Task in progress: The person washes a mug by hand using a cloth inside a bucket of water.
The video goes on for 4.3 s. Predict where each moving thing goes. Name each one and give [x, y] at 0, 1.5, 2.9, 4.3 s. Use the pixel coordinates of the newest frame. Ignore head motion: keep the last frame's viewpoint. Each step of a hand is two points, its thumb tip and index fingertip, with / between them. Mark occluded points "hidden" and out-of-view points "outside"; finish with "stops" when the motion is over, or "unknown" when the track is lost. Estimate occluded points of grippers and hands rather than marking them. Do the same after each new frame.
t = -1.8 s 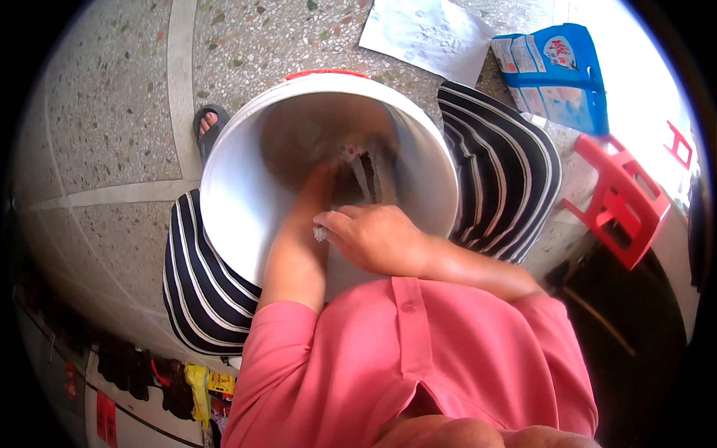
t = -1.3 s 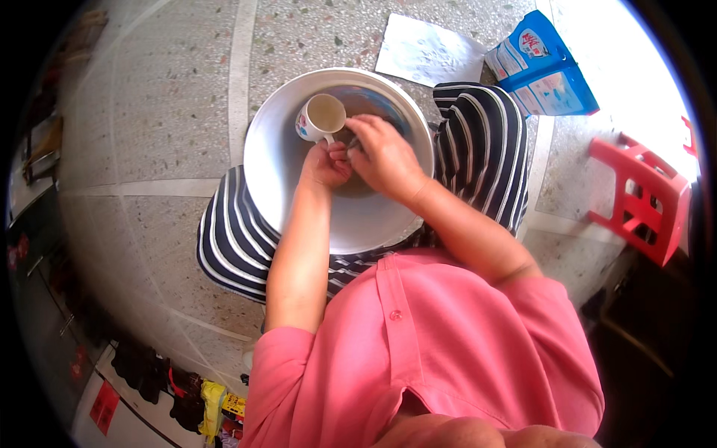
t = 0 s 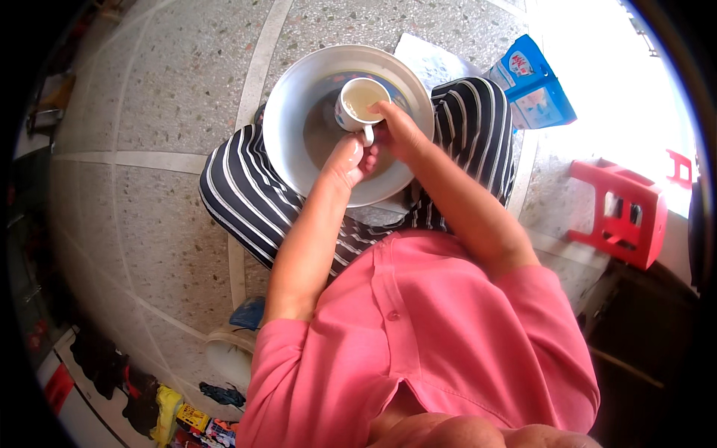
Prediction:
white mug with flower print: [361, 105] [337, 119] [353, 122] [364, 123]
left hand: [371, 130]/[379, 133] [334, 130]/[330, 115] [389, 124]/[366, 133] [326, 103]/[358, 99]
right hand: [370, 108]/[362, 108] [362, 119]/[371, 93] [373, 110]/[365, 109] [362, 92]/[361, 95]

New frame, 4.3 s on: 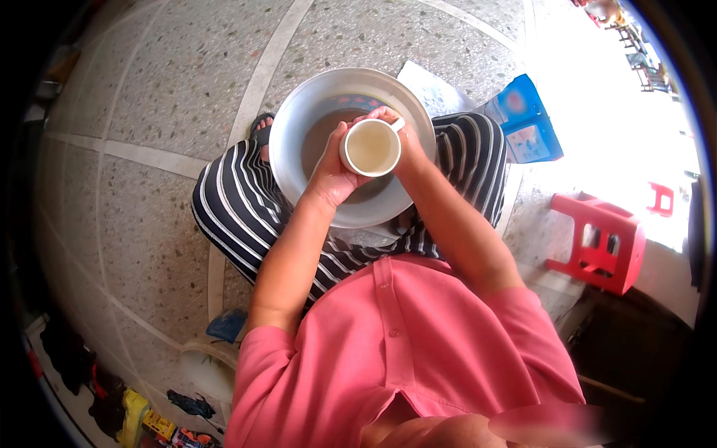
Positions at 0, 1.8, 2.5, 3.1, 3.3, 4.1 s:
white mug with flower print: [371, 147] [351, 154] [364, 173] [354, 159] [364, 159] [351, 148]
left hand: [338, 122]/[368, 122] [315, 126]/[331, 137] [341, 128]/[354, 144] [319, 122]/[335, 137] [337, 132]/[349, 139] [321, 125]/[329, 130]
right hand: [373, 117]/[372, 119] [360, 182]/[355, 172] [360, 153]/[366, 147] [362, 150]/[355, 142] [379, 127]/[363, 126] [377, 126]/[363, 131]

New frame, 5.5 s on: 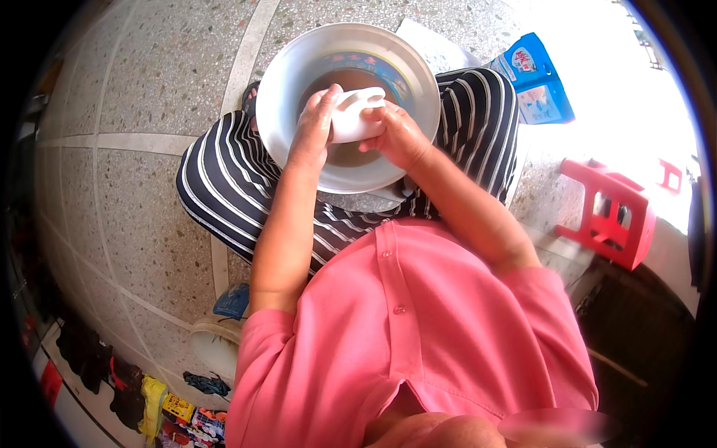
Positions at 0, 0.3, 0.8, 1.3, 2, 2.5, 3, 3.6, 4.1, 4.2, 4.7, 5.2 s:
white mug with flower print: [356, 116] [357, 115] [365, 109] [358, 101] [358, 112] [358, 113] [357, 111] [360, 120] [361, 106] [360, 105] [364, 100] [355, 108]
left hand: [331, 85]/[340, 91] [340, 96]/[343, 97] [343, 97]/[346, 80] [333, 88]/[356, 86] [344, 101]/[351, 83] [340, 99]/[350, 86] [334, 97]/[349, 87] [341, 105]/[353, 86] [367, 116]/[353, 80] [369, 120]/[351, 79] [348, 104]/[340, 73] [365, 111]/[361, 99]
right hand: [371, 109]/[355, 105] [372, 108]/[359, 106] [380, 98]/[364, 96] [382, 82]/[364, 86] [377, 94]/[375, 85] [380, 95]/[374, 86] [377, 96]/[370, 88] [379, 95]/[373, 91] [381, 100]/[375, 80] [383, 100]/[373, 78] [393, 99]/[372, 68] [389, 102]/[370, 84]

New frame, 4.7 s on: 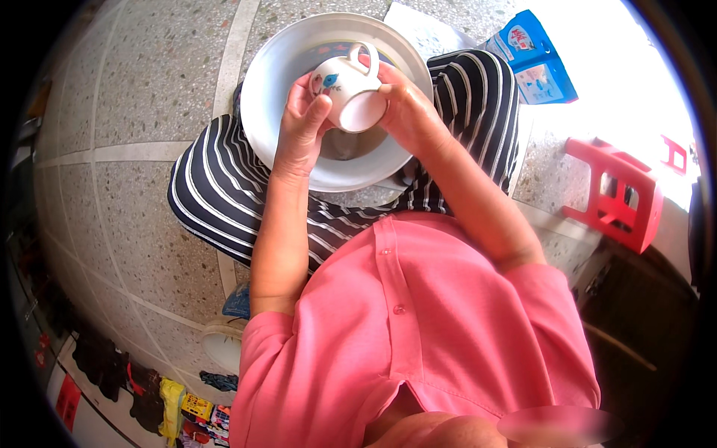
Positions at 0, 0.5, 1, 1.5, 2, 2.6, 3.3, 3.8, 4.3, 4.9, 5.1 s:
white mug with flower print: [348, 93] [341, 102] [339, 96] [334, 109] [345, 105] [332, 104] [335, 102] [344, 100] stops
left hand: [330, 101]/[323, 67] [351, 105]/[347, 92] [352, 111]/[353, 94] [323, 94]/[332, 91] [334, 100]/[342, 96] [324, 93]/[327, 93] [326, 96]/[338, 88] [371, 118]/[365, 102] [368, 122]/[360, 113] [376, 116]/[367, 105] [373, 115]/[363, 108]
right hand: [379, 90]/[355, 58] [376, 93]/[356, 75] [366, 105]/[360, 71] [362, 114]/[349, 83] [373, 96]/[358, 78] [359, 107]/[348, 83] [363, 112]/[355, 78] [358, 95]/[364, 70] [367, 103]/[365, 72] [376, 88]/[361, 75] [376, 87]/[355, 78]

